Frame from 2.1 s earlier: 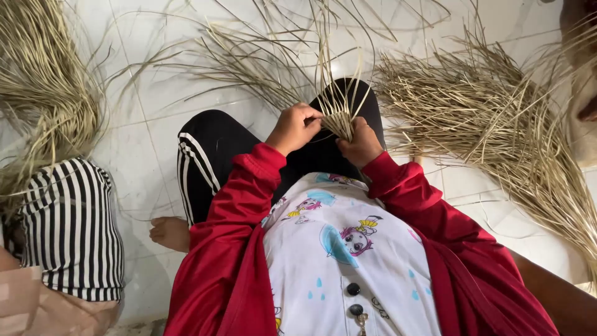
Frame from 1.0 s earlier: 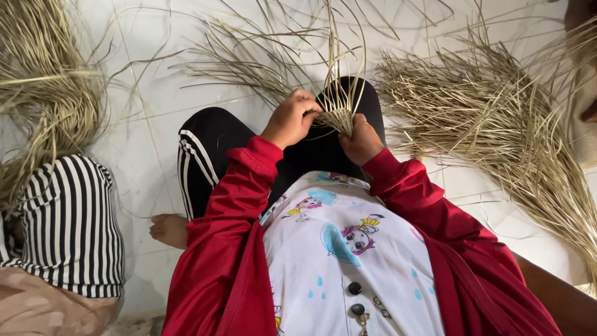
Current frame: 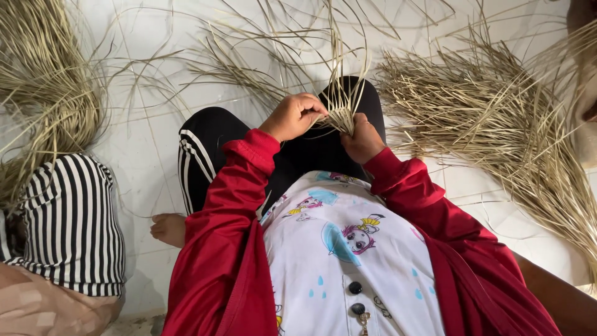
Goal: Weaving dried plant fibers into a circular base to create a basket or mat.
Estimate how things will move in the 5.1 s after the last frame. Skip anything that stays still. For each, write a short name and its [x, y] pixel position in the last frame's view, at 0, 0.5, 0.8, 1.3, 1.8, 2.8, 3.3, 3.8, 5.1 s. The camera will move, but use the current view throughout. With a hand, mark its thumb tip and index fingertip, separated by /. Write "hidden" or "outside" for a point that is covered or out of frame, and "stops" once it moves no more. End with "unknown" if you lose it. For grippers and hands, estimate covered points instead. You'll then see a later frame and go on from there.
left hand: [322, 114]/[325, 115] [322, 111]/[322, 110] [324, 107]/[321, 95] [330, 119]/[320, 123] [323, 119]/[324, 116] [319, 119]/[316, 121] [319, 115]/[313, 123] [326, 120]/[322, 124] [296, 109]/[299, 105]
right hand: [340, 133]/[352, 124] [341, 133]/[352, 124] [331, 137]/[357, 115] [320, 72]/[315, 76] [326, 83]/[326, 87] [322, 131]/[321, 134] [320, 130]/[319, 135] [359, 186]/[370, 187] [399, 81]/[400, 81]

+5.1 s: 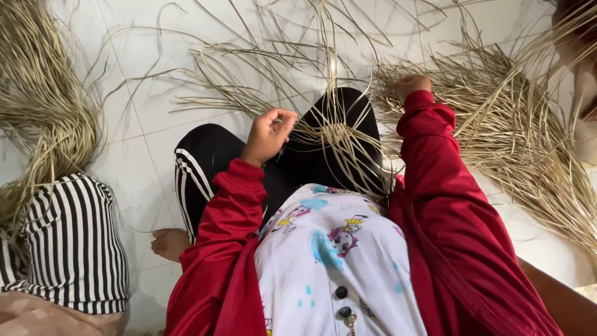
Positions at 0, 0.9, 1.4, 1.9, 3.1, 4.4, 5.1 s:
single dried fiber strand: hidden [320, 108] [327, 86] [297, 69] [302, 84] [343, 108] [329, 118]
left hand: [292, 119]/[295, 116] [310, 108]/[319, 116] [294, 122]/[293, 136] [286, 65]/[281, 42] [278, 58]/[284, 54] [337, 136]/[341, 133] [320, 124]/[319, 122]
right hand: [393, 86]/[395, 87] [323, 106]/[318, 104] [357, 54]/[353, 56] [330, 79]/[329, 82] [312, 90]/[305, 92] [357, 89]/[348, 91] [341, 120]/[342, 119]

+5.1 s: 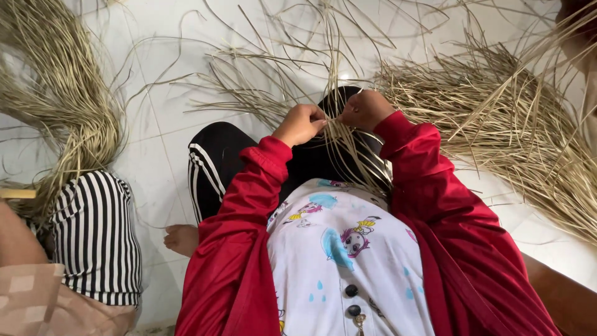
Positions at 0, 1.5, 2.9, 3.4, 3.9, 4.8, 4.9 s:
left hand: [324, 124]/[323, 122] [324, 131]/[324, 130] [326, 136]/[329, 141] [328, 112]/[328, 116] [328, 124]/[329, 127] stops
right hand: [345, 120]/[347, 119] [352, 121]/[354, 122] [440, 17]/[422, 17] [330, 118]/[326, 115] [335, 119]/[338, 119] [333, 119]/[332, 118] [333, 120]/[332, 120]

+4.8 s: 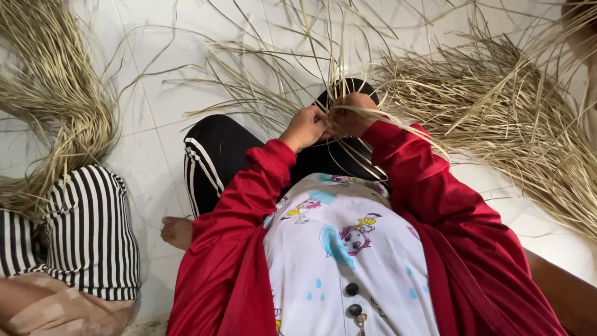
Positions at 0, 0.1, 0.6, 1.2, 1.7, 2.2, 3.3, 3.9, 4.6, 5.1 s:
small woven fiber base with long loose ends: [333, 124] [333, 124] [335, 126] [337, 128] [339, 129] [337, 130] [337, 125] [342, 128] [340, 132] [345, 118]
left hand: [327, 118]/[328, 121] [327, 119]/[327, 122] [327, 119]/[329, 122] [330, 120]/[332, 123] [331, 123]/[331, 128] [331, 118]/[331, 119] [337, 121]/[337, 121] [339, 114]/[334, 123] [329, 124]/[335, 120] [348, 117]/[342, 114]
right hand: [332, 117]/[331, 116] [333, 118]/[331, 117] [336, 123]/[339, 124] [338, 118]/[339, 118] [343, 124]/[344, 125] [341, 120]/[345, 116] [336, 123]/[341, 113] [353, 112]/[360, 114] [338, 151]/[346, 128] [336, 131]/[340, 129]

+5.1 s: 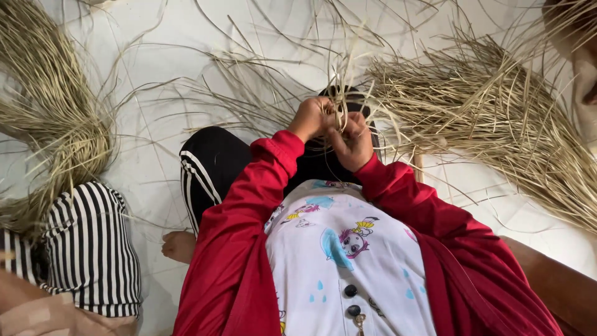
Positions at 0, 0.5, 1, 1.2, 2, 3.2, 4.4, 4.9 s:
small woven fiber base with long loose ends: [336, 119] [334, 124] [332, 126] [331, 121] [325, 115] [324, 138] [327, 147] [329, 144]
left hand: [339, 118]/[333, 116] [304, 68]/[303, 73] [326, 117]/[315, 127] [321, 116]/[318, 124] [307, 107]/[300, 112] [307, 116]/[327, 74] unknown
right hand: [327, 133]/[331, 130] [402, 198]/[407, 208] [380, 103]/[388, 106] [353, 87]/[375, 110] [327, 137]/[334, 140] [332, 156]/[334, 163] [334, 162]/[335, 171] [334, 158]/[338, 170]

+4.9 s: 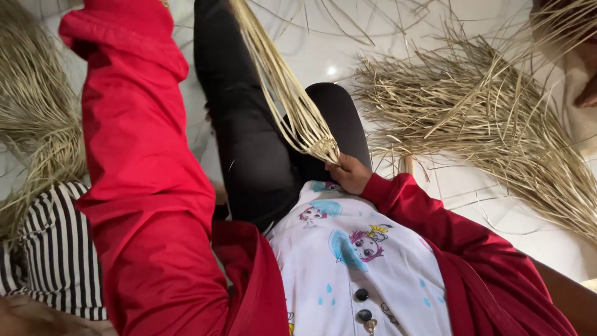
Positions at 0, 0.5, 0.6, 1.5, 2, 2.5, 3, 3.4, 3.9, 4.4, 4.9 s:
small woven fiber base with long loose ends: [324, 148] [327, 132] [327, 132] [329, 135] [332, 136] stops
single dried fiber strand: hidden hidden hidden hidden hidden hidden hidden hidden hidden [426, 73] [366, 98]
right hand: [328, 162]/[332, 174] [328, 151]/[326, 161] [328, 150]/[327, 163] [327, 159]/[334, 160] [423, 213]/[426, 211] [369, 129]/[374, 126] [327, 153]/[337, 165] [381, 118]/[387, 122] [385, 107]/[381, 107] [427, 81]/[425, 80] [371, 104]/[368, 99]

